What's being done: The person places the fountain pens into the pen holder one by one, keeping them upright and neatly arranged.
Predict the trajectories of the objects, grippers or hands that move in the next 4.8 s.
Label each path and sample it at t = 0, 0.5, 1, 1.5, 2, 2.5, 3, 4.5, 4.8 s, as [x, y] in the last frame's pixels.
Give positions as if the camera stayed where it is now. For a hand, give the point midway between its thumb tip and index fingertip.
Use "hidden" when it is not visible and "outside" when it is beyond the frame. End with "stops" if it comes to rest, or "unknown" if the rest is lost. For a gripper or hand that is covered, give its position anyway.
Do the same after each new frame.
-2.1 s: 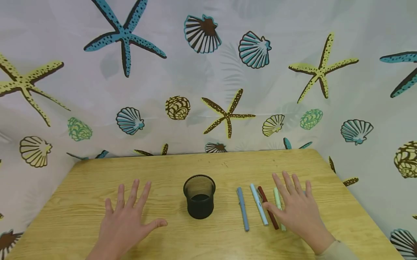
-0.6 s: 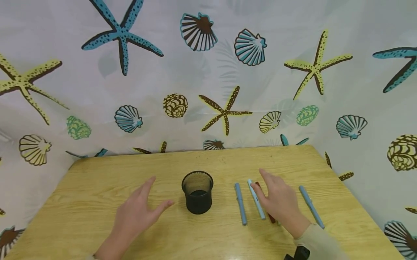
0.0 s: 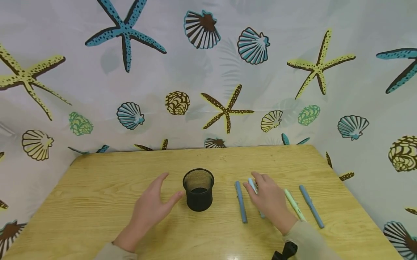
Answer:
blue fountain pen: [241, 202] [241, 202] [241, 202] [241, 202] [241, 202] [242, 201] [243, 200] [241, 188] [239, 184]
left hand: [168, 176] [175, 175] [181, 173] [185, 172] [187, 172] stops
right hand: [232, 174] [230, 174] [227, 178] [224, 182] [223, 185] [225, 186] [225, 184] [224, 170] [222, 169]

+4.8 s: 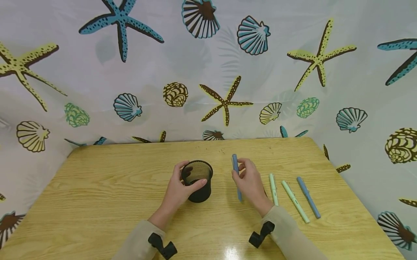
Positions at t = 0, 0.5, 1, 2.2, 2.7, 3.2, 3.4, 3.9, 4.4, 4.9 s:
blue fountain pen: [237, 177] [232, 170] [226, 159] [210, 160] [205, 170] [196, 174] stops
right hand: [221, 161] [217, 156] [213, 146] [199, 147] [199, 152] [205, 152] [207, 152] [217, 152] [225, 152] [232, 154]

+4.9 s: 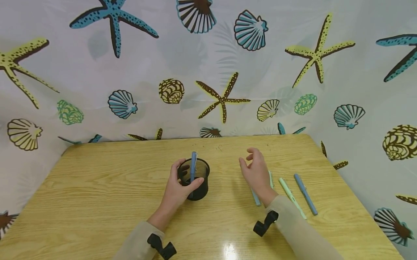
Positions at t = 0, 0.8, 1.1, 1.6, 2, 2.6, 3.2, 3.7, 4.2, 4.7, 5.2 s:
light blue fountain pen: [255, 197] [255, 197] [255, 197] [255, 197] [253, 187] [250, 186] [249, 180] [247, 177] [244, 173] [238, 169] [234, 163]
right hand: [229, 152] [232, 162] [231, 168] [233, 171] [233, 172] [233, 171] [229, 166] [228, 162] [225, 159] [221, 156] [218, 151]

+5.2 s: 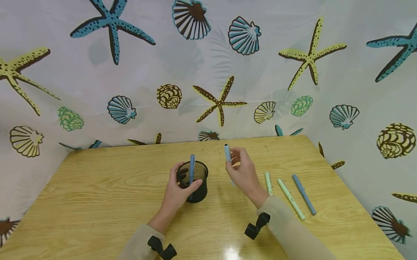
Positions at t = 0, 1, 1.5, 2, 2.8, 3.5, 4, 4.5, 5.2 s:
light blue fountain pen: [230, 164] [217, 154] [210, 153] [206, 156] [205, 164] [197, 172] stops
right hand: [215, 153] [206, 145] [201, 145] [198, 147] [197, 154] [201, 154] [209, 155] [215, 156] [222, 158]

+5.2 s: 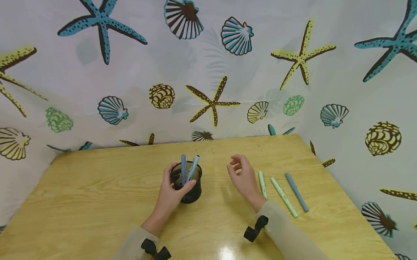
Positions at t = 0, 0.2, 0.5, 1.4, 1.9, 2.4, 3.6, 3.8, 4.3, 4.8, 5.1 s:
dark red fountain pen: [253, 186] [253, 186] [253, 186] [253, 186] [253, 186] [249, 176] [249, 180] [248, 180] [244, 177] [240, 175] [237, 174]
right hand: [216, 158] [220, 158] [222, 159] [231, 165] [231, 170] [233, 172] [231, 171] [230, 170] [227, 166] [223, 163] [221, 161]

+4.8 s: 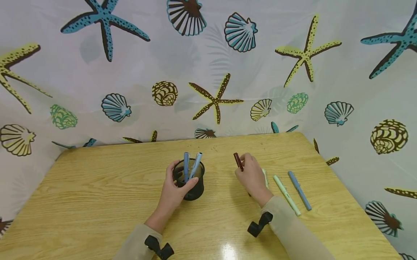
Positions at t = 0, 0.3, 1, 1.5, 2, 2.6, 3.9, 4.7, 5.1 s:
dark red fountain pen: [243, 173] [240, 172] [233, 166] [228, 162] [221, 159] [216, 153] [205, 156] [202, 163] [195, 170]
right hand: [226, 161] [223, 159] [218, 154] [214, 152] [209, 150] [206, 146] [197, 149] [197, 153] [197, 155]

